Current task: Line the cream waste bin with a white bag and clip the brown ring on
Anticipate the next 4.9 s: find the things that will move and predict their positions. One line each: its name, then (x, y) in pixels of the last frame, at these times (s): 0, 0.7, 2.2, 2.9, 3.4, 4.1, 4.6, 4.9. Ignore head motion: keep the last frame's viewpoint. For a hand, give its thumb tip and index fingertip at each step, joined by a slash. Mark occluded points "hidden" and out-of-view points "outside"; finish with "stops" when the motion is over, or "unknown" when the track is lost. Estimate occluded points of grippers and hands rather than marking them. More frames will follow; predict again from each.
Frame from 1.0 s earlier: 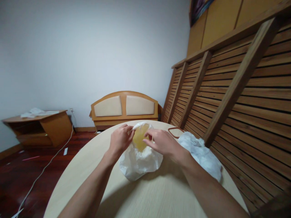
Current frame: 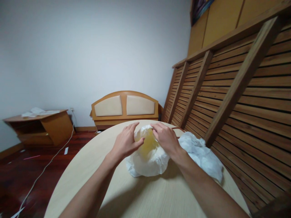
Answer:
cream waste bin: (147, 148) (146, 151) (139, 159) (146, 154) (145, 153) (143, 153) (138, 149) (132, 145)
white plastic bin bag: (147, 159) (146, 163) (141, 175) (149, 162) (149, 158) (147, 157) (140, 150) (137, 143)
left hand: (142, 138)/(139, 123) (141, 135)/(142, 130) (136, 136)/(135, 138) (155, 146)/(153, 142) (149, 144)/(148, 143) (148, 141)/(148, 142) (136, 129)/(136, 129) (127, 124)/(126, 124)
right hand: (153, 130)/(149, 126) (151, 131)/(146, 128) (148, 141)/(146, 148) (157, 135)/(154, 140) (152, 130)/(152, 129) (151, 142)/(150, 140) (151, 137)/(151, 136) (150, 151)/(147, 147)

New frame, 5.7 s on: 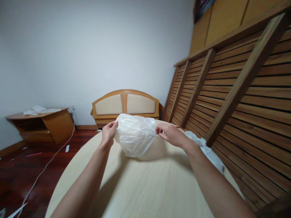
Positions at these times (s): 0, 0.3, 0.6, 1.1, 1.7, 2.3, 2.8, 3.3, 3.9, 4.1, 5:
cream waste bin: (131, 138) (132, 138) (135, 143) (143, 149) (148, 151) (148, 151) (145, 147) (145, 152) stops
white plastic bin bag: (136, 135) (136, 137) (137, 141) (144, 150) (149, 152) (150, 155) (144, 151) (147, 161) stops
left hand: (120, 120)/(120, 122) (121, 120)/(120, 121) (131, 123)/(130, 123) (147, 135)/(147, 135) (151, 144)/(151, 145) (148, 140)/(149, 133) (134, 123)/(137, 117) (137, 125)/(139, 121) (139, 133)/(138, 130) stops
right hand: (159, 133)/(156, 134) (159, 137)/(158, 137) (158, 134)/(158, 135) (152, 133)/(149, 131) (157, 148)/(157, 145) (157, 150)/(157, 148) (157, 147)/(161, 147) (156, 149)/(160, 149) (154, 150)/(156, 148) (153, 152)/(155, 149) (156, 128)/(147, 135)

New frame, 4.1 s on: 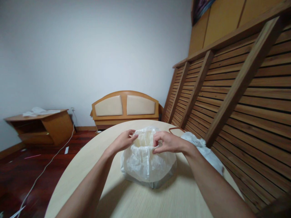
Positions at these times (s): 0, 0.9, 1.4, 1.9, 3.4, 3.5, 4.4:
left hand: (139, 135)/(137, 132) (139, 134)/(138, 132) (141, 153)/(135, 130) (142, 163)/(133, 136) (145, 163)/(131, 138) (141, 156)/(127, 133) (139, 134)/(139, 126)
right hand: (153, 154)/(155, 151) (156, 130)/(147, 136) (155, 142)/(153, 126) (153, 165)/(158, 131) (154, 174)/(151, 144) (156, 167)/(156, 136) (151, 127)/(147, 125)

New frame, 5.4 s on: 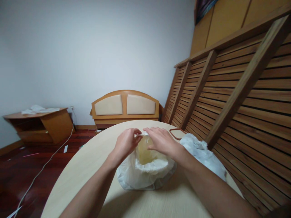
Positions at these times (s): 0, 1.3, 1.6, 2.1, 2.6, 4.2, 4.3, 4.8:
white plastic bin bag: (146, 166) (146, 167) (146, 167) (146, 162) (147, 160) stops
left hand: (141, 136)/(141, 135) (141, 136)/(142, 135) (140, 136)/(141, 135) (143, 132)/(139, 125) (135, 125)/(139, 127) (144, 142)/(141, 128) (144, 142)/(141, 128) (144, 149)/(142, 130)
right hand: (149, 146)/(144, 131) (157, 148)/(154, 134) (154, 137)/(154, 137) (153, 134)/(151, 137) unknown

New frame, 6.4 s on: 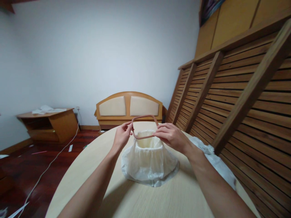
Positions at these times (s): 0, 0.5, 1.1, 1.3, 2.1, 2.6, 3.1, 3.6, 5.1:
white plastic bin bag: (150, 162) (150, 162) (150, 162) (150, 162) (150, 162) (150, 169) stops
brown ring: (145, 127) (147, 122) (153, 134) (154, 138) (141, 132) (145, 137) (150, 140) (150, 143) (151, 145)
left hand: (135, 122)/(134, 124) (141, 127)/(139, 131) (145, 128)/(144, 130) (144, 131)/(141, 135) (133, 134)/(133, 138) (135, 136)/(135, 139) (136, 135)/(135, 138) (137, 137)/(136, 141) (137, 139)/(136, 141)
right hand: (157, 136)/(151, 136) (162, 125)/(158, 123) (162, 124)/(162, 122) (160, 127)/(158, 125) (157, 135)/(157, 133) (158, 139)/(156, 139) (156, 133)/(154, 130) (157, 136)/(154, 136) (159, 140)/(155, 139)

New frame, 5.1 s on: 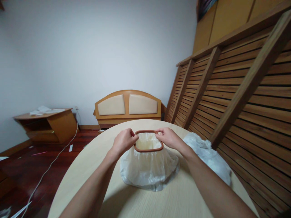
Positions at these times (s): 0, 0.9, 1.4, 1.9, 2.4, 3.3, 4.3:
cream waste bin: (149, 156) (149, 156) (149, 156) (149, 157) (149, 157) (145, 148) hidden
white plastic bin bag: (149, 165) (149, 165) (149, 165) (149, 166) (149, 166) (145, 154) hidden
brown ring: (149, 141) (148, 142) (148, 142) (149, 143) (149, 143) (145, 134) hidden
left hand: (135, 136)/(134, 138) (136, 137)/(136, 136) (146, 143)/(143, 126) (148, 154)/(144, 127) (148, 157)/(145, 127) (147, 144)/(142, 126) unknown
right hand: (157, 136)/(153, 135) (157, 137)/(153, 134) (148, 143)/(148, 127) (150, 156)/(148, 129) (151, 157)/(148, 129) (151, 142)/(148, 133) unknown

